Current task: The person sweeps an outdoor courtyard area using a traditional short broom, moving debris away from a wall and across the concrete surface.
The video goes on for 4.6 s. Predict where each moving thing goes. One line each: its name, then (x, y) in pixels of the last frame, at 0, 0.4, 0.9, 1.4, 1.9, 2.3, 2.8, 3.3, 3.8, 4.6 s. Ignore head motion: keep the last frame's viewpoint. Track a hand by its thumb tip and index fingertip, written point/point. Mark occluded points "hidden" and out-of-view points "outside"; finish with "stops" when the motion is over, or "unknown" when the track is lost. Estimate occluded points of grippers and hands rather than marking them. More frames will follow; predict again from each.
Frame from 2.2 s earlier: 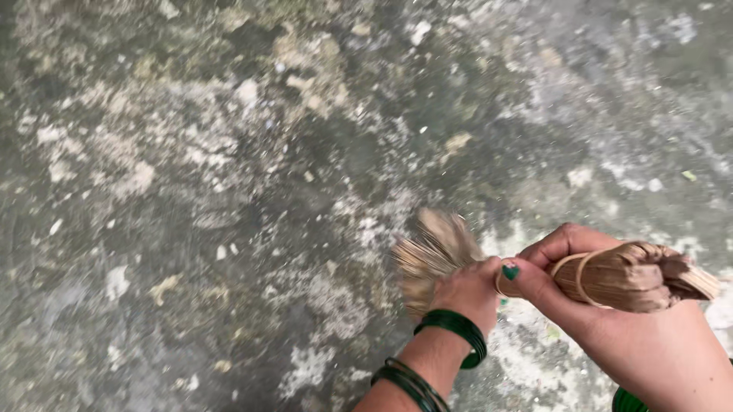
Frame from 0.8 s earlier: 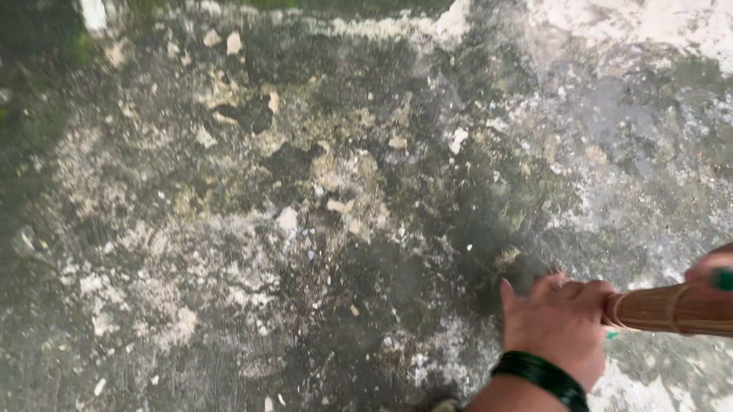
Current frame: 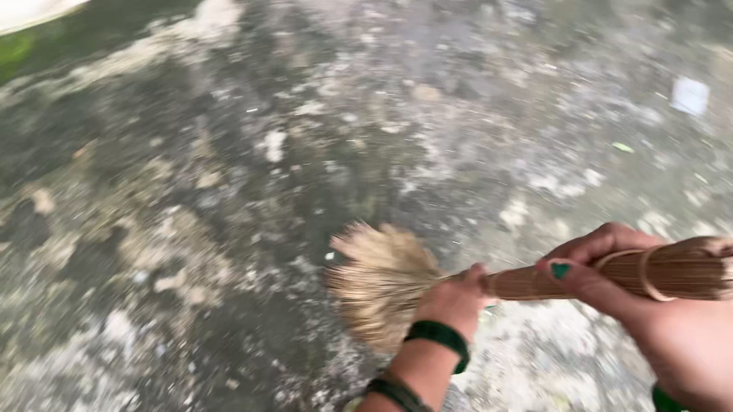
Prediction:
short straw broom: (504, 284) (726, 265) (601, 243) outside outside outside outside outside outside outside
left hand: (475, 286)/(474, 277) (623, 273)/(642, 242) (552, 246)/(556, 239) outside outside outside outside (658, 360)/(662, 377) outside (671, 148)/(688, 148)
right hand: (553, 271)/(558, 268) outside outside/(707, 266) outside outside outside outside outside outside outside

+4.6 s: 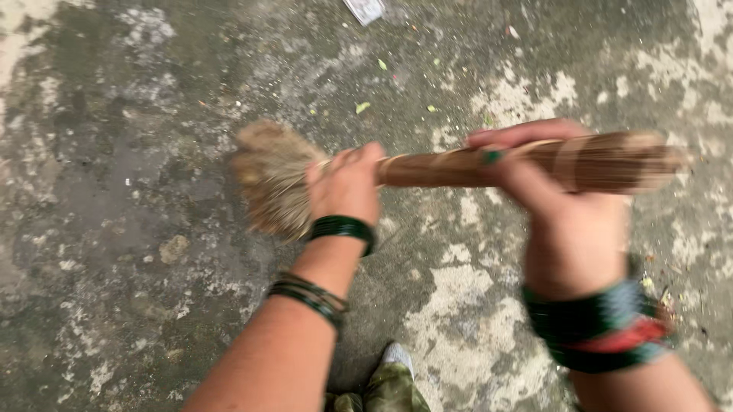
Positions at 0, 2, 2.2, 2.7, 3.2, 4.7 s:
short straw broom: (403, 172) (17, 224) (62, 52) (110, 46) outside outside
left hand: (359, 176)/(369, 167) (53, 243)/(45, 238) (107, 95)/(108, 83) (154, 115)/(137, 92) outside outside
right hand: (488, 163)/(492, 155) outside outside outside outside outside

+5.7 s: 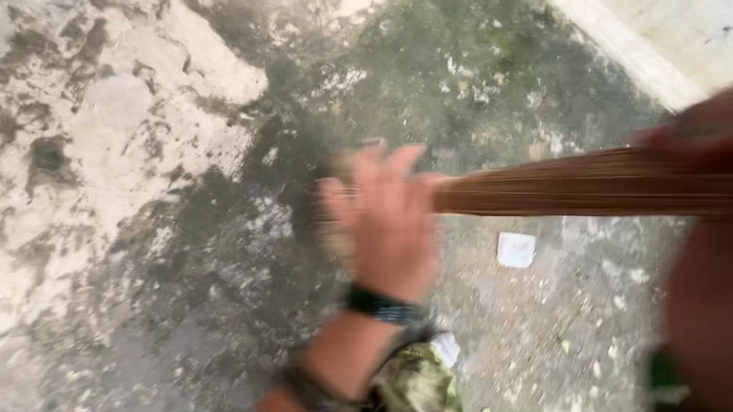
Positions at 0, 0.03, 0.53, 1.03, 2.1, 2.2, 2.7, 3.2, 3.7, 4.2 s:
short straw broom: (464, 195) (440, 184) (527, 189) (688, 77) outside outside outside outside outside outside
left hand: (420, 193)/(435, 194) (393, 194)/(404, 187) (474, 205)/(476, 195) (575, 127)/(588, 100) (637, 1)/outside outside (684, 84)/(699, 90) outside outside outside
right hand: (675, 147)/(618, 147) (610, 151)/(565, 153) (638, 154)/(634, 156) outside outside outside outside outside outside outside

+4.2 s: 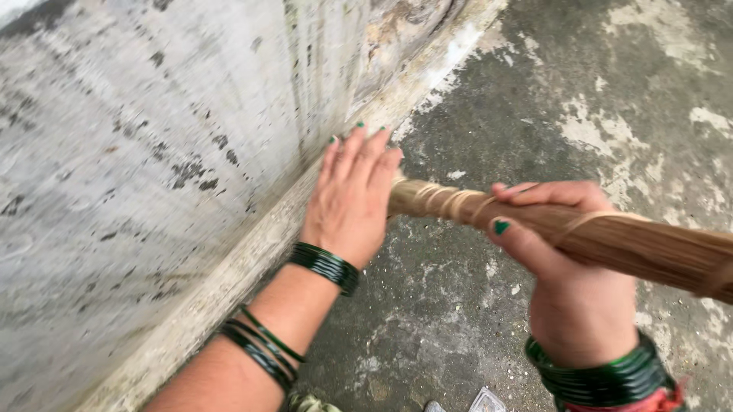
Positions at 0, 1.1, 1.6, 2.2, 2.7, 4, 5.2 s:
short straw broom: (441, 203) (408, 101) (404, 119) (370, 128) (467, 34) hidden hidden
left hand: (372, 192)/(395, 149) (365, 12)/outside (367, 16)/outside (363, 20)/outside (376, 26)/outside unknown
right hand: (501, 231)/(526, 203) (398, 107)/(403, 92) (405, 130)/(412, 105) (362, 129)/(374, 121) (443, 48)/(456, 23) unknown

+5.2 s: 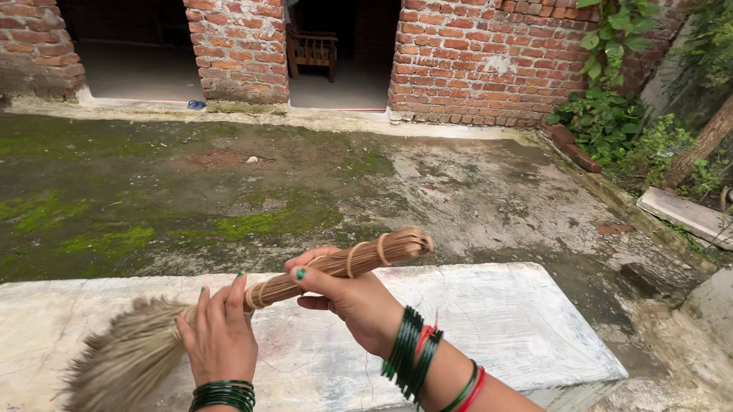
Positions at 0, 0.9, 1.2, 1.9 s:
short straw broom: (261, 295) (539, 328) (623, 293) (593, 292)
left hand: (249, 309)/(243, 273) (548, 363)/(537, 323) (630, 338)/(604, 293) (580, 306)/(564, 282)
right hand: (299, 271)/(294, 265) (526, 278)/(541, 282) (601, 232)/(634, 238) (643, 299)/(644, 283)

